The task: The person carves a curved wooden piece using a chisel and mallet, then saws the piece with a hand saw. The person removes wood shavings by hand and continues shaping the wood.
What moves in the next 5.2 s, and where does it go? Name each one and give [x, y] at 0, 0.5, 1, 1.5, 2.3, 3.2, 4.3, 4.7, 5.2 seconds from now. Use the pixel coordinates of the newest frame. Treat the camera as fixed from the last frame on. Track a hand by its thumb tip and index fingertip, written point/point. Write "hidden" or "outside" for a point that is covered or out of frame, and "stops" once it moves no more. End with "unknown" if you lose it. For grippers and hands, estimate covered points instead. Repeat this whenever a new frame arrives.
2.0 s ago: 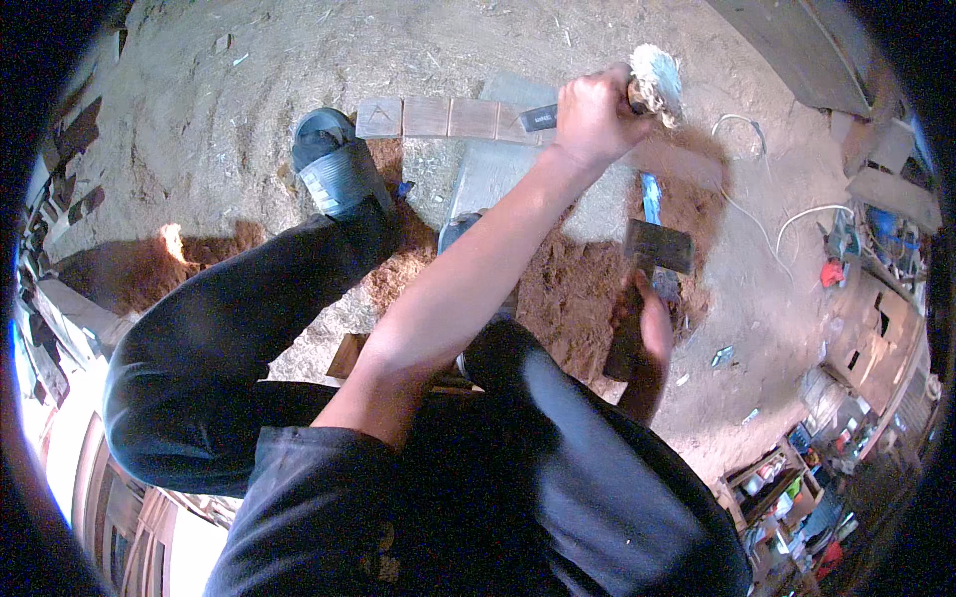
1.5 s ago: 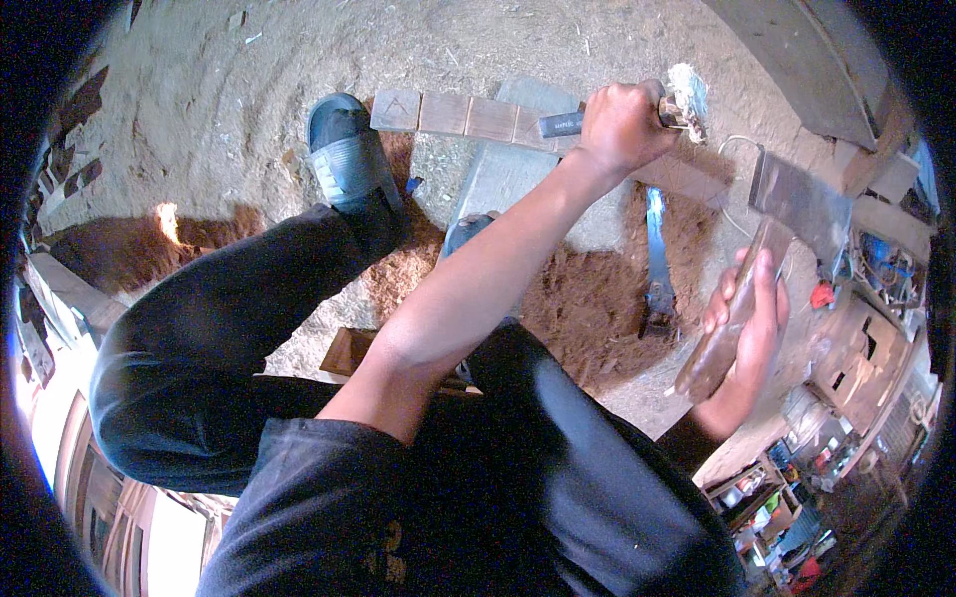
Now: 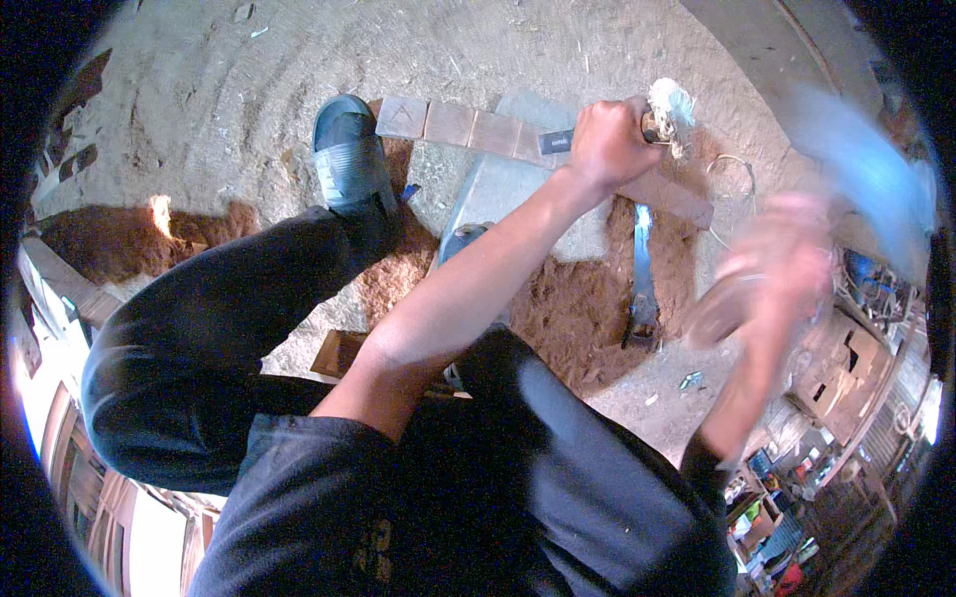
chisel with frayed handle: [615, 130] [532, 88] [434, 97] [428, 93] [494, 73] [606, 133] [566, 112] stops
hatchet with wooden handle: [804, 236] [639, 322] [557, 342] [555, 340] [555, 340] [558, 342] [559, 342] [558, 341] [568, 338]
curved wooden piece: [550, 146] [550, 146] [568, 157] [558, 152] [572, 156] [585, 158] stops
left hand: [654, 140]/[639, 126] [580, 61]/[580, 61] [390, 39]/[389, 64] [383, 35]/[384, 60] outside/[481, 23] [641, 119]/[620, 122] [575, 122]/[578, 121] [581, 121]/[583, 122] [576, 118]/[583, 113]
right hand: [711, 209]/[700, 218] [624, 319]/[613, 328] [540, 344]/[535, 354] [540, 343]/[535, 351] [538, 341]/[532, 350] [540, 343]/[534, 351] [541, 339]/[535, 349] [538, 341]/[535, 353] [549, 336]/[547, 345]

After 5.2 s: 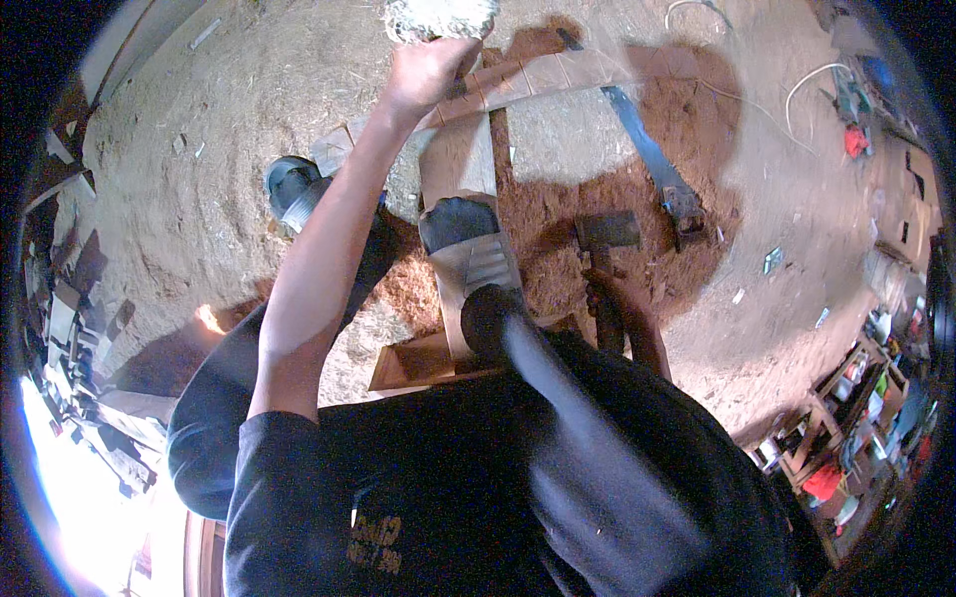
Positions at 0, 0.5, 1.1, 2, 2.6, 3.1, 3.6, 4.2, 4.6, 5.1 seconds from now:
chisel with frayed handle: [445, 54] [463, 36] [462, 40] [461, 41] [391, 48] [308, 61] [273, 119] [283, 165] [292, 161] [296, 160]
hatchet with wooden handle: [602, 266] [586, 36] hidden [472, 39] [589, 261] [575, 260] stops
curved wooden piece: [515, 81] [515, 81] [515, 81] [515, 81] [479, 90] [492, 97] [489, 105] [488, 103] stops
left hand: [462, 55]/[468, 47] [499, 50]/[497, 34] [509, 38]/[499, 6] [503, 41]/[494, 10] [363, 7]/[361, 39] [323, 11]/[324, 24] [293, 108]/[277, 105] [306, 142]/[286, 143] [305, 152]/[297, 141] [312, 139]/[297, 126]
right hand: [587, 271]/[590, 281] [582, 102]/[605, 115] outside [546, 115]/[564, 134] [576, 274]/[579, 285] [563, 136]/[568, 123] [491, 135]/[486, 104] [497, 131]/[501, 114] [489, 137]/[483, 107] [501, 156]/[486, 111]

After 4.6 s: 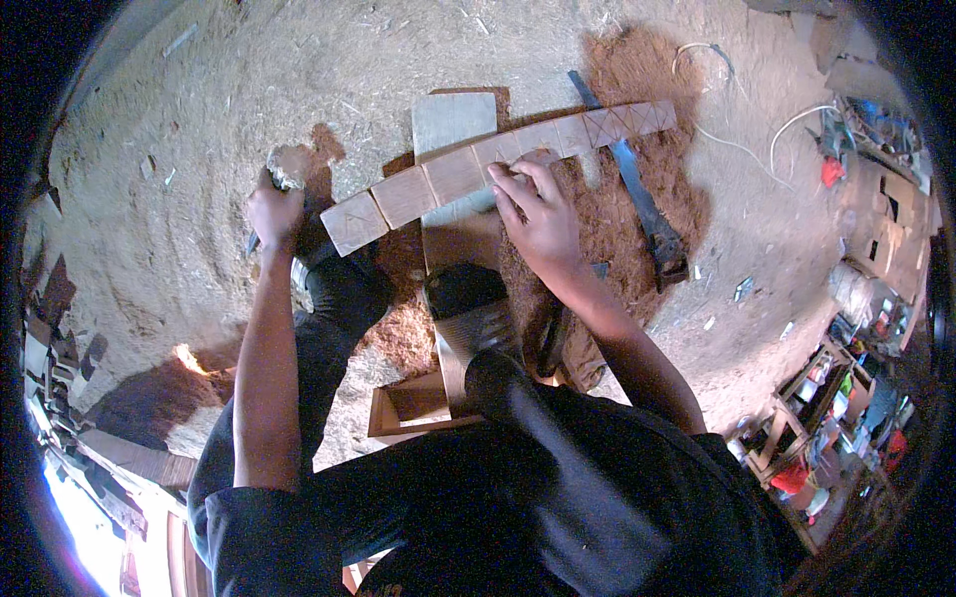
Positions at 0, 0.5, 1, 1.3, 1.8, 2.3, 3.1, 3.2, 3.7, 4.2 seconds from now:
chisel with frayed handle: [272, 197] [277, 193] [284, 170] [299, 183] [266, 180] [253, 189] [243, 198] stops
curved wooden piece: [496, 155] [502, 150] [499, 136] [494, 138] [505, 133] [510, 155] [481, 141] [481, 141] [487, 163] [480, 146]
left hand: [286, 187]/[276, 174] [294, 173]/[276, 156] [326, 183]/[310, 186] [351, 224]/[326, 212] [309, 199]/[297, 169] [290, 196]/[282, 153] [267, 206]/[253, 176] [272, 207]/[253, 178] [287, 207]/[263, 178] [284, 196]/[269, 180]
right hand: [497, 196]/[494, 165] [507, 215]/[496, 168] [567, 123]/[540, 142] [569, 90]/[543, 119] [569, 145]/[611, 133] [577, 182]/[587, 146] [543, 162]/[551, 124] [543, 161]/[550, 123] [547, 190]/[558, 151] [545, 167]/[551, 128]

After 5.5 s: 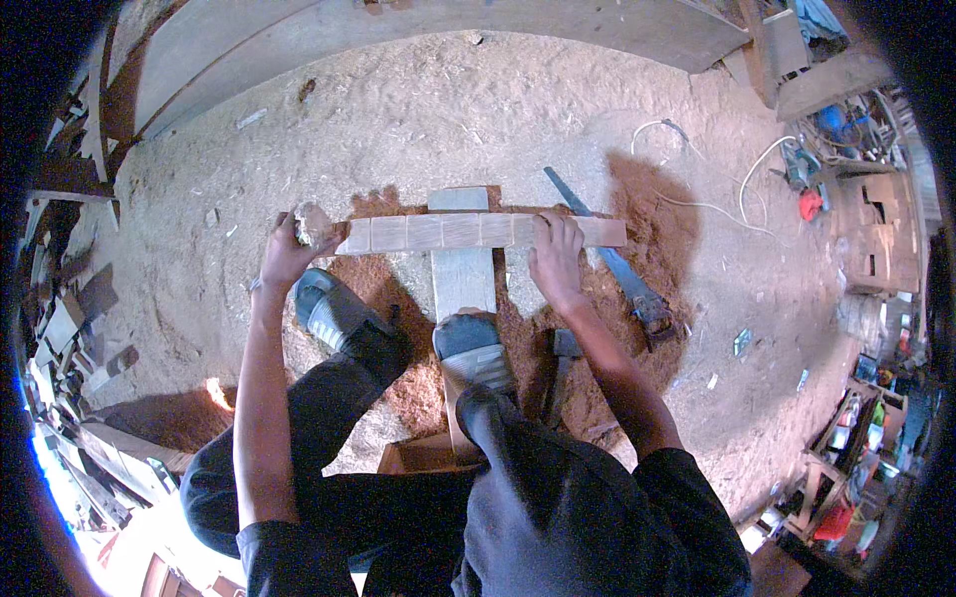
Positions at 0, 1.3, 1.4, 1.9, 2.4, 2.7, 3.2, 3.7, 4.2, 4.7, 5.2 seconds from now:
chisel with frayed handle: [294, 243] [598, 358] stops
curved wooden piece: [480, 230] [477, 229] [472, 230] [462, 202] [472, 200] [467, 202] [466, 215] [464, 216] [473, 210] [463, 208] [462, 215]
hand saw: [614, 261] [614, 261] [614, 261] [613, 256] [680, 252] [549, 208] [498, 231] [494, 237] [509, 242] [509, 249] [496, 241]
left hand: [330, 236]/[308, 213] [449, 259]/[437, 207] [439, 256]/[429, 207] [435, 214]/[416, 197] [471, 222]/[446, 188] [468, 222]/[439, 192] [468, 233]/[438, 200] [471, 224]/[434, 202] stops
right hand: [537, 251]/[540, 216] [626, 371]/[640, 355] [642, 363]/[654, 338] [635, 344]/[642, 333] [709, 352]/[704, 345] [610, 311]/[607, 321] [534, 319]/[536, 311] [531, 314]/[533, 317] [527, 327]/[536, 340] [532, 335]/[539, 343] [535, 342]/[540, 352]

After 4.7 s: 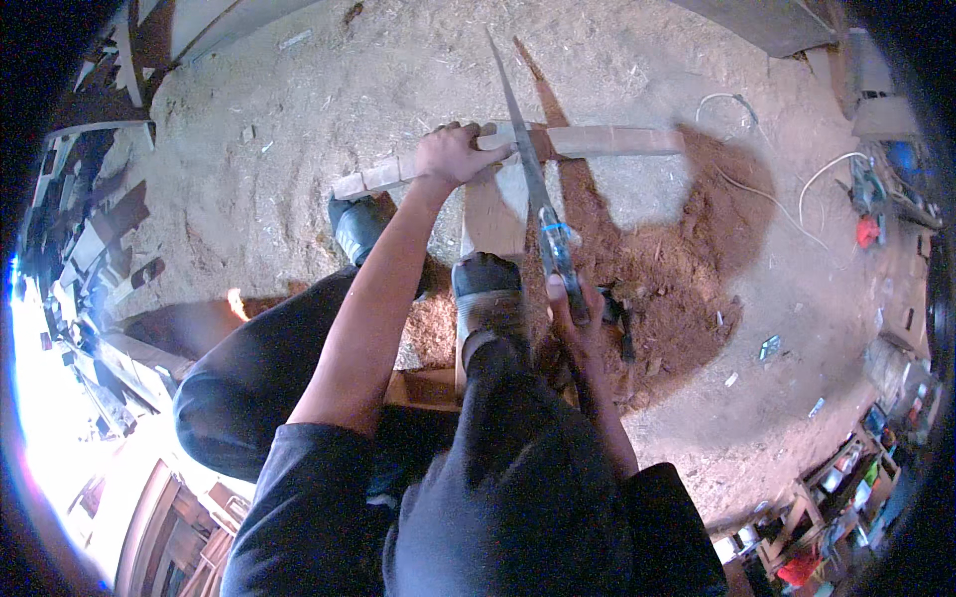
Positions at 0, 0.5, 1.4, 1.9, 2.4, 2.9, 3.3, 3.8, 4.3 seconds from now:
right hand: [556, 286]/[562, 296] [557, 295]/[561, 306] [564, 301]/[569, 306] [563, 306]/[566, 309] [570, 322]/[578, 326] [562, 317]/[565, 325] [559, 312]/[565, 318] [543, 272]/[552, 283] [556, 310]/[559, 318]

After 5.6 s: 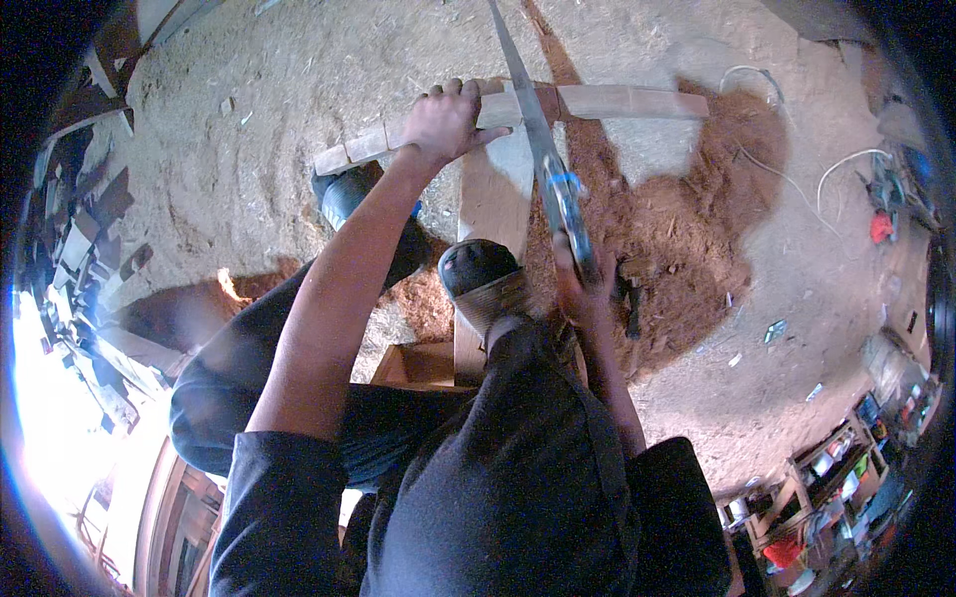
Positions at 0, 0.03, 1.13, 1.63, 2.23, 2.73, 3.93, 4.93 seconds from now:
hand saw: [541, 142] [540, 135] [532, 143] [530, 131] [545, 168] [542, 172] [535, 142] [541, 144]
right hand: [563, 253]/[566, 263] [560, 248]/[563, 258] [523, 238]/[532, 235] [551, 208]/[565, 168] [565, 264]/[583, 231] [570, 268]/[585, 237] [560, 235]/[578, 198] [578, 233]/[592, 194]

